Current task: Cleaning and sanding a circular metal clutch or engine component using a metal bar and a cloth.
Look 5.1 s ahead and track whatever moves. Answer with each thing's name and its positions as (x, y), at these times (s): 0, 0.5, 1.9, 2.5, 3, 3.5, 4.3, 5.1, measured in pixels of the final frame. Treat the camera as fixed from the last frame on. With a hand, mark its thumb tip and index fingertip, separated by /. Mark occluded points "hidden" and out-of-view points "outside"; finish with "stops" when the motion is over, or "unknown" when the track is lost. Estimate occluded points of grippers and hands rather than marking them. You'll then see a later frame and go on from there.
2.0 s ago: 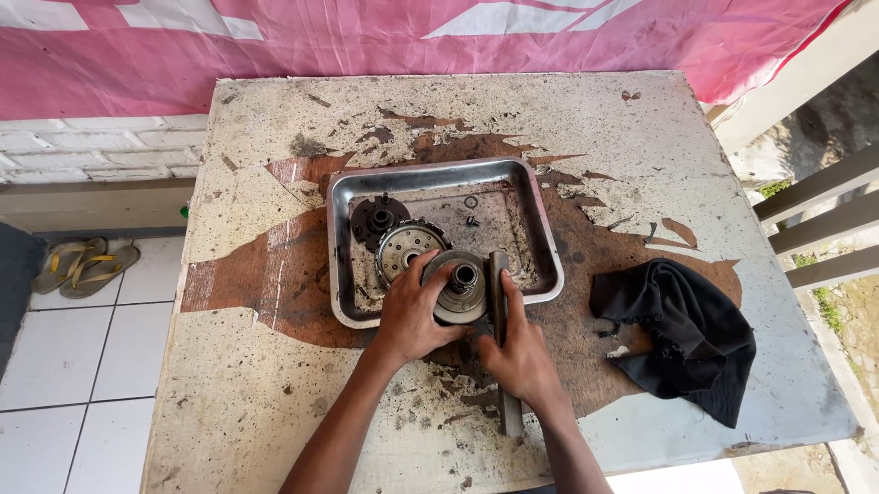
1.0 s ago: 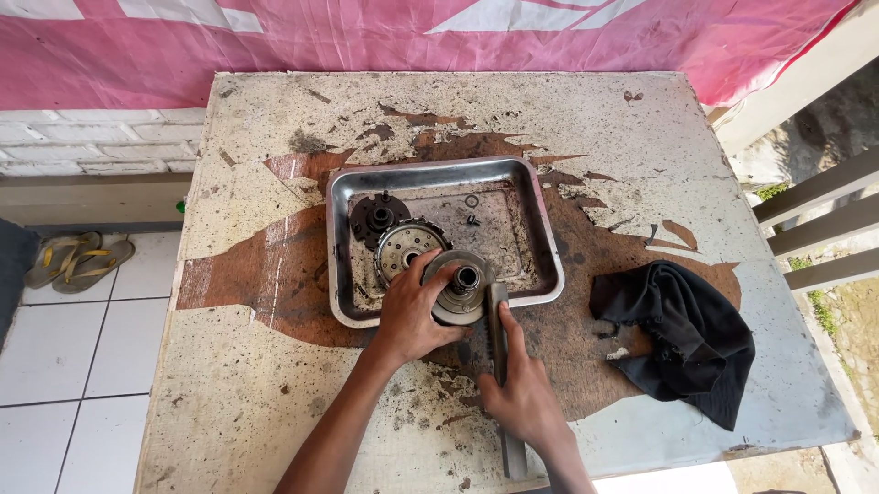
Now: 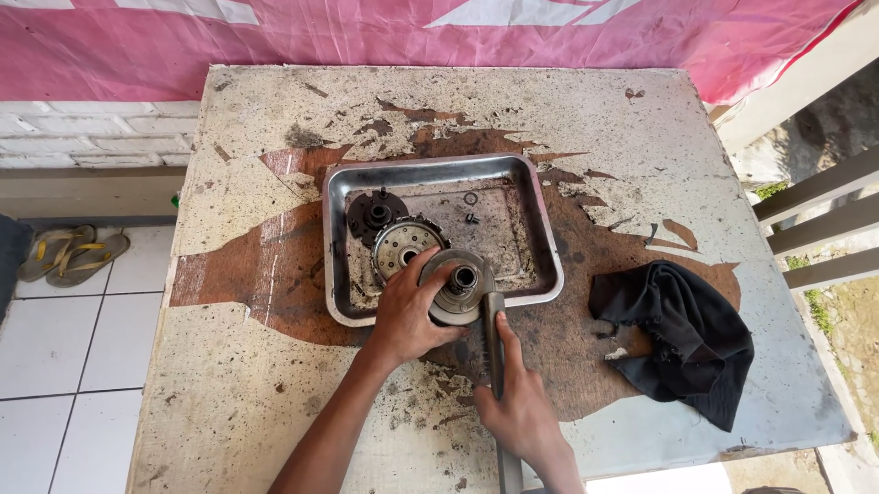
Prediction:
long bar-shaped wire brush: (501, 392) (499, 396) (499, 351) (498, 346) (507, 349) (508, 359) (502, 339) (514, 379)
right hand: (491, 393)/(506, 315) (489, 396)/(501, 317) (486, 343)/(507, 281) (484, 338)/(504, 277) (494, 349)/(503, 278) (494, 354)/(506, 284) (490, 330)/(509, 266) (501, 379)/(508, 304)

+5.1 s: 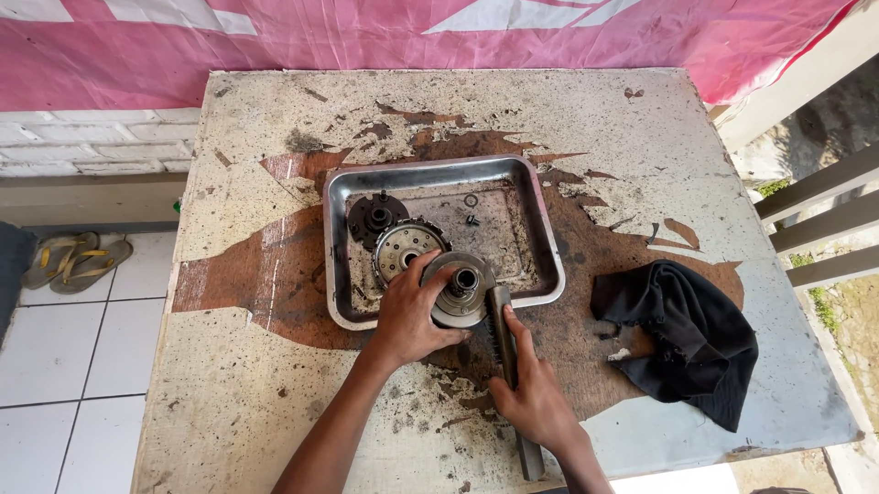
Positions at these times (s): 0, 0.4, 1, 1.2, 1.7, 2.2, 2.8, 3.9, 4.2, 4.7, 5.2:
long bar-shaped wire brush: (515, 381) (517, 336) (519, 339) (526, 380) (511, 340) (517, 393) (509, 385) (500, 402) (504, 347) (503, 337) (505, 362)
right hand: (503, 381)/(508, 306) (505, 342)/(499, 270) (503, 343)/(495, 278) (512, 382)/(502, 314) (501, 341)/(504, 281) (504, 386)/(507, 314) (500, 382)/(511, 304) (490, 396)/(503, 325) (493, 342)/(500, 284) (493, 330)/(510, 268) (493, 354)/(511, 291)

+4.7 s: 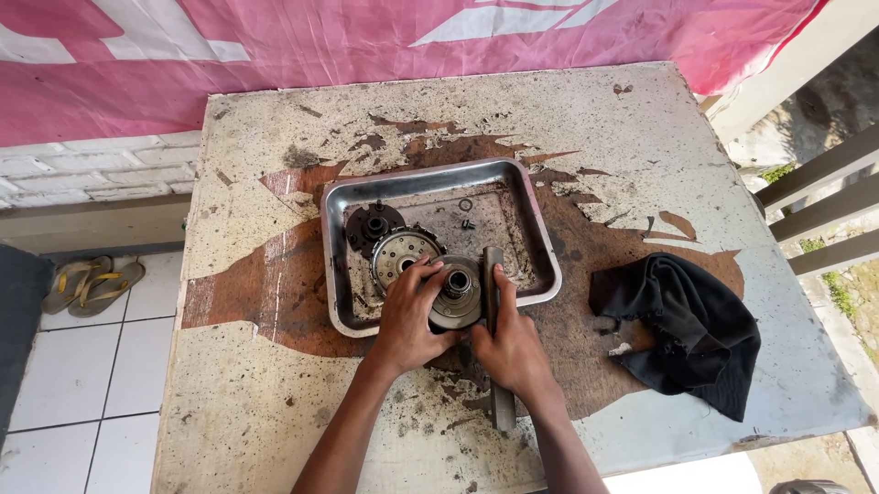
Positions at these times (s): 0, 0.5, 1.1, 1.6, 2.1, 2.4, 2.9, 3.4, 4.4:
long bar-shaped wire brush: (497, 339) (500, 364) (501, 357) (501, 385) (500, 392) (506, 342) (495, 340) (502, 381) (496, 405)
right hand: (486, 333)/(501, 270) (488, 356)/(504, 293) (487, 344)/(505, 287) (492, 381)/(504, 310) (489, 386)/(503, 320) (494, 342)/(494, 280) (485, 335)/(488, 274) (492, 373)/(508, 309) (489, 400)/(495, 326)

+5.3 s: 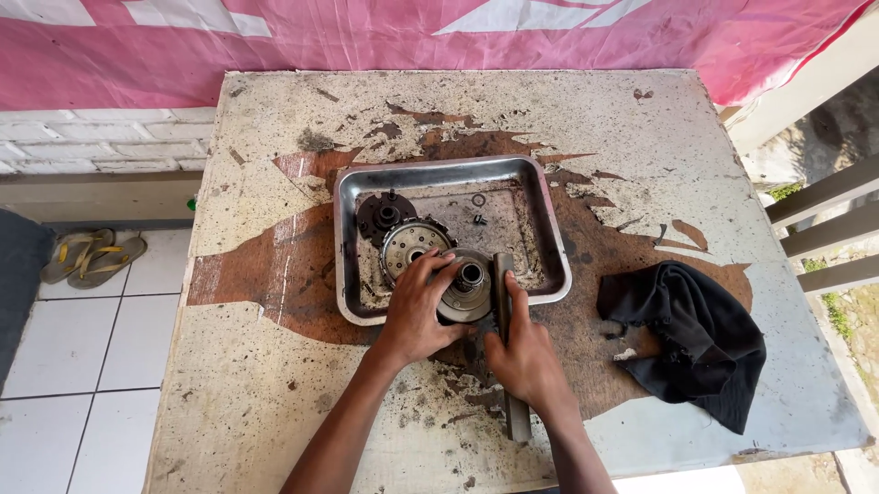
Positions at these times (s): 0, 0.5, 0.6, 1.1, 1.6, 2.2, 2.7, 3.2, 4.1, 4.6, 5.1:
long bar-shaped wire brush: (510, 347) (516, 356) (517, 337) (515, 356) (520, 383) (516, 391) (516, 385) (517, 386) (524, 342) (525, 345) (524, 375)
left hand: (478, 334)/(461, 262) (477, 336)/(464, 263) (475, 329)/(466, 271) (470, 331)/(462, 261) (474, 334)/(459, 261) (473, 336)/(464, 266) (467, 333)/(464, 266) (449, 334)/(469, 263) (474, 329)/(464, 268) (478, 335)/(465, 261) (480, 335)/(464, 261)
right hand: (498, 339)/(514, 275) (504, 348)/(516, 284) (505, 333)/(509, 274) (502, 359)/(512, 291) (511, 381)/(521, 313) (507, 385)/(515, 313) (507, 383)/(522, 310) (509, 382)/(519, 312) (508, 337)/(508, 279) (514, 340)/(509, 278) (512, 368)/(512, 302)

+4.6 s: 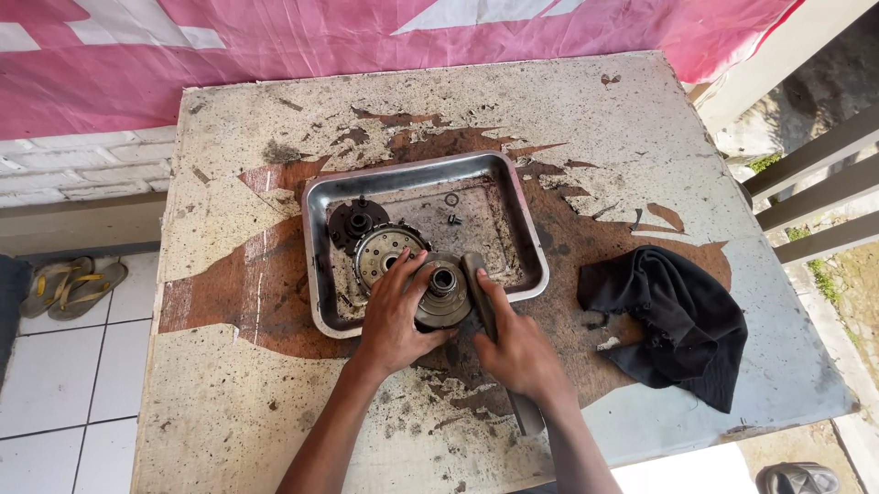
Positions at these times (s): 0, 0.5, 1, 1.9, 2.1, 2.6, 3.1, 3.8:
long bar-shaped wire brush: (501, 343) (501, 374) (498, 381) (495, 381) (492, 370) (494, 383) (500, 395) (498, 359)
right hand: (490, 339)/(482, 277) (489, 368)/(486, 301) (483, 373)/(490, 310) (485, 376)/(495, 306) (479, 363)/(490, 299) (483, 380)/(494, 306) (487, 392)/(486, 319) (484, 351)/(489, 287)

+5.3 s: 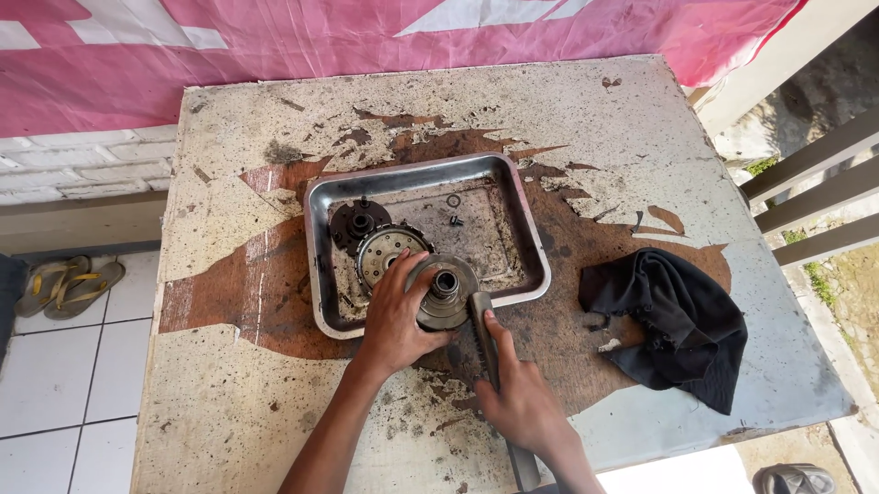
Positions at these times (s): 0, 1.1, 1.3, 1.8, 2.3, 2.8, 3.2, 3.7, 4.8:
long bar-shaped wire brush: (503, 391) (497, 399) (493, 336) (494, 375) (484, 406) (486, 399) (487, 352) (490, 335) (481, 401)
right hand: (491, 384)/(492, 317) (483, 392)/(486, 322) (478, 332)/(484, 270) (480, 366)/(489, 303) (471, 402)/(482, 329) (473, 390)/(489, 323) (475, 342)/(492, 283) (476, 327)/(483, 273) (454, 374)/(483, 327)

